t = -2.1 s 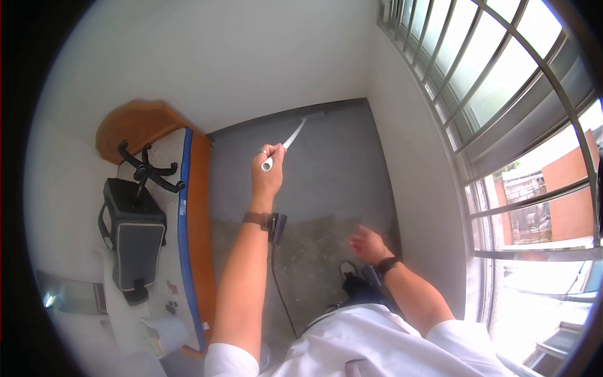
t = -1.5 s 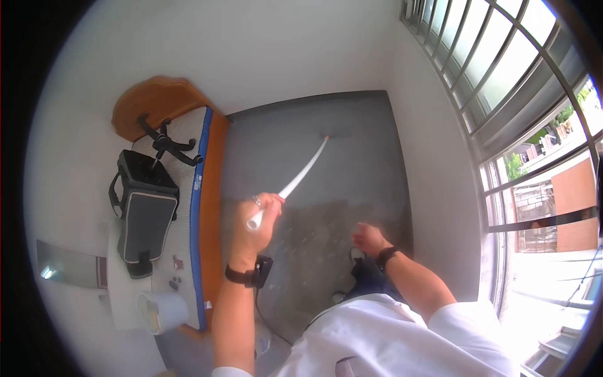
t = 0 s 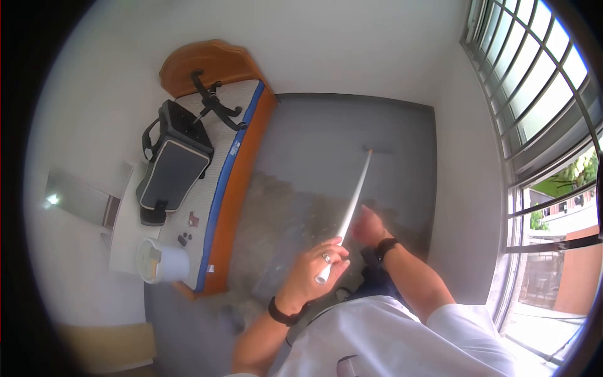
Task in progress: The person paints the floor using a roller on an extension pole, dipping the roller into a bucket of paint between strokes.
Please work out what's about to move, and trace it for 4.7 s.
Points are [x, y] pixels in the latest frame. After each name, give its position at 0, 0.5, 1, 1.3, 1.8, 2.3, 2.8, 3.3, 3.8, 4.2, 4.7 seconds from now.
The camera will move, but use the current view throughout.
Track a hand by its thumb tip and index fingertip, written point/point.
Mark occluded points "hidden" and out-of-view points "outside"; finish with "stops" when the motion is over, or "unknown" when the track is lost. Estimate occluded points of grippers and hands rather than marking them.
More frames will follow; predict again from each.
paint roller on white extension pole: [353, 204] [319, 257] [294, 190] [296, 143] [305, 105] [308, 101] [294, 116] [310, 99] [298, 126] [248, 188] [202, 303]
left hand: [344, 261]/[335, 264] [290, 349]/[280, 353] [256, 272]/[246, 273] [250, 189]/[246, 188] [281, 117]/[279, 120] [289, 112]/[287, 116] [242, 135]/[237, 134] [288, 113]/[282, 113] [253, 157]/[246, 156] [173, 263]/[171, 266] outside
right hand: [358, 209]/[352, 214] [320, 238]/[318, 240] [296, 195]/[294, 199] [297, 159]/[295, 161] [303, 123]/[302, 126] [308, 115]/[308, 121] [297, 137]/[298, 140] [309, 116]/[309, 120] [304, 143]/[305, 147] [267, 197]/[266, 193] [217, 292]/[219, 295]

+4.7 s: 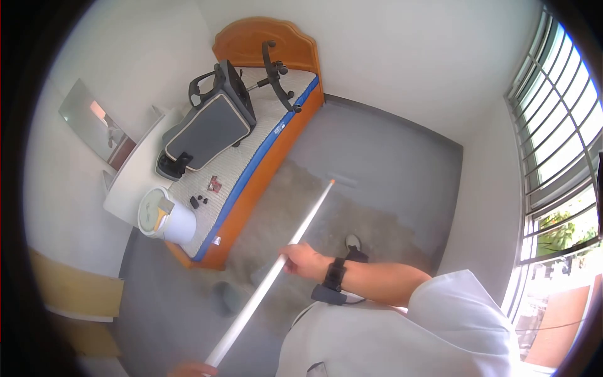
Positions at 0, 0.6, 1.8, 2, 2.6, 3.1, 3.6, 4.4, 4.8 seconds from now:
paint roller on white extension pole: [288, 249] [326, 182] [366, 85] [366, 83] [364, 84] [370, 81] [352, 100] [315, 136] [330, 118]
left hand: outside [247, 265]/[254, 269] [355, 77]/[357, 76] [354, 74]/[357, 75] [344, 69]/[344, 65] [362, 77]/[360, 77] [329, 96]/[327, 94] [246, 167]/[250, 170] [283, 134]/[288, 134]
right hand: [280, 249]/[281, 253] [309, 196]/[307, 200] [354, 103]/[354, 105] [356, 100]/[355, 103] [350, 105]/[350, 108] [359, 95]/[357, 98] [339, 117]/[337, 120] [310, 148]/[318, 151] [323, 134]/[329, 137]

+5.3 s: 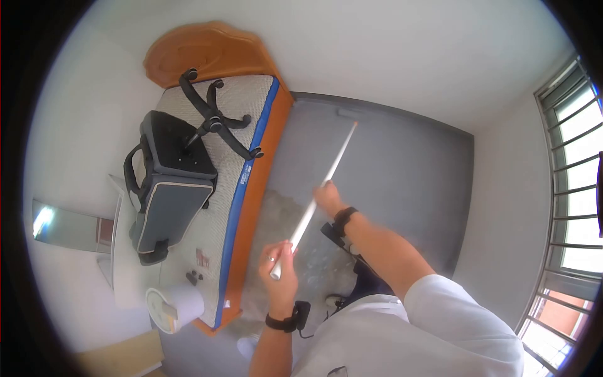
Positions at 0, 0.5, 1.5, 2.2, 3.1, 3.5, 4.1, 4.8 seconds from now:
paint roller on white extension pole: [326, 181] [312, 192] [305, 176] [283, 214] [267, 206] [269, 196] [274, 172] [258, 315]
left hand: [287, 249]/[291, 246] [259, 303]/[261, 299] [266, 254]/[270, 251] [235, 328]/[239, 324] [219, 311]/[223, 307] [211, 294]/[217, 293] [238, 226]/[242, 224] outside
right hand: [315, 188]/[324, 186] [306, 205]/[308, 205] [300, 188]/[300, 188] [283, 223]/[285, 224] [274, 224]/[271, 221] [267, 210]/[269, 210] [268, 180]/[269, 183] [257, 312]/[259, 311]

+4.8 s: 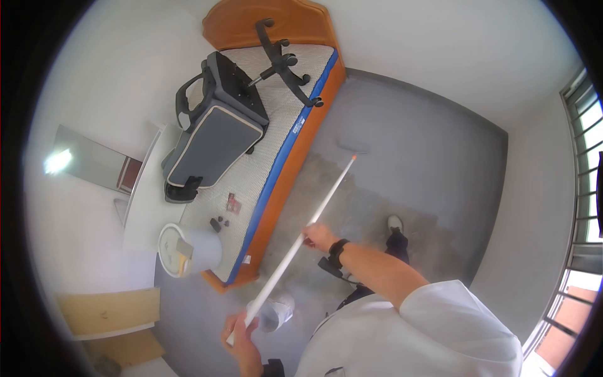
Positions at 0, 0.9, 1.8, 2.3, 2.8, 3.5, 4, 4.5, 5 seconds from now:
paint roller on white extension pole: [311, 223] [318, 203] hidden hidden hidden outside outside outside [236, 330]
left hand: [241, 317]/[248, 318] [269, 276]/[274, 272] unknown
right hand: [300, 237]/[302, 237] [312, 203]/[309, 208] unknown

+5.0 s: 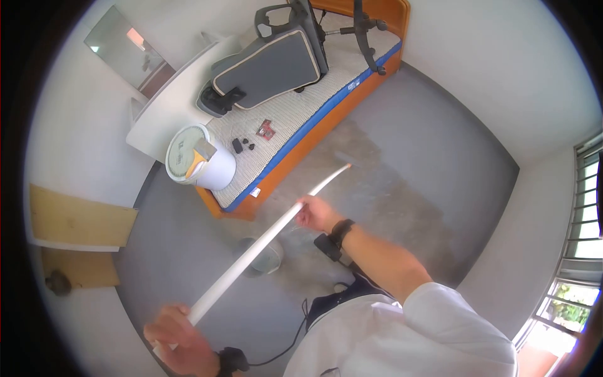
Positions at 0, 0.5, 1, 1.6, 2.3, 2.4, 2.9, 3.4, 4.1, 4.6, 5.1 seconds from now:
paint roller on white extension pole: [301, 205] [280, 182] [246, 198] [264, 158] [253, 176] [248, 183] [250, 176] [275, 149] [243, 189] [247, 173] [309, 125]
left hand: [163, 344]/[176, 346] [192, 248]/[202, 257] [189, 236]/[194, 242] [224, 171]/[231, 171] [186, 207]/[193, 207] [174, 219]/[180, 218] [175, 205]/[182, 204] [221, 164]/[227, 163] [163, 229]/[169, 227] [162, 203]/[168, 201] [238, 137]/[242, 136]
right hand: [298, 200]/[298, 203] [277, 187]/[275, 191] [240, 200]/[234, 207] [331, 237]/[326, 237] [357, 262]/[352, 262] [359, 265]/[354, 264] [359, 276]/[354, 275] [368, 286]/[363, 287] [357, 273]/[352, 275] [361, 277]/[358, 277] [392, 279]/[387, 280]

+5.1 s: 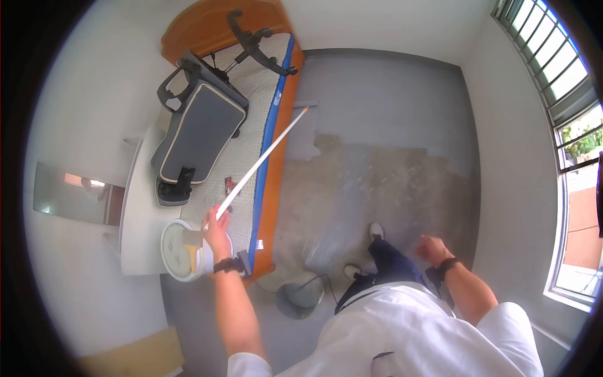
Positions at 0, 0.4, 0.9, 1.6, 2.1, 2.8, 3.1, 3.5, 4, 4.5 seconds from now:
paint roller on white extension pole: [262, 159] [266, 170] [247, 236] [247, 259] [248, 231] [272, 270] [274, 245] [294, 216] [299, 216] [311, 237]
left hand: [210, 211]/[214, 208] [221, 226]/[225, 223] [199, 301]/[204, 296] [194, 324]/[196, 320] [204, 280]/[207, 275] [223, 354]/[226, 351] [227, 329]/[231, 324] [251, 310]/[257, 307] [247, 320]/[255, 325] [253, 344]/[264, 353]
right hand: [424, 236]/[420, 240] [427, 224]/[423, 230] [407, 255]/[403, 259] [413, 271]/[410, 272] [397, 267]/[395, 268] [281, 261]/[282, 267] [269, 242]/[269, 245] [289, 219]/[285, 220] [294, 217]/[289, 218] [304, 231]/[300, 234]

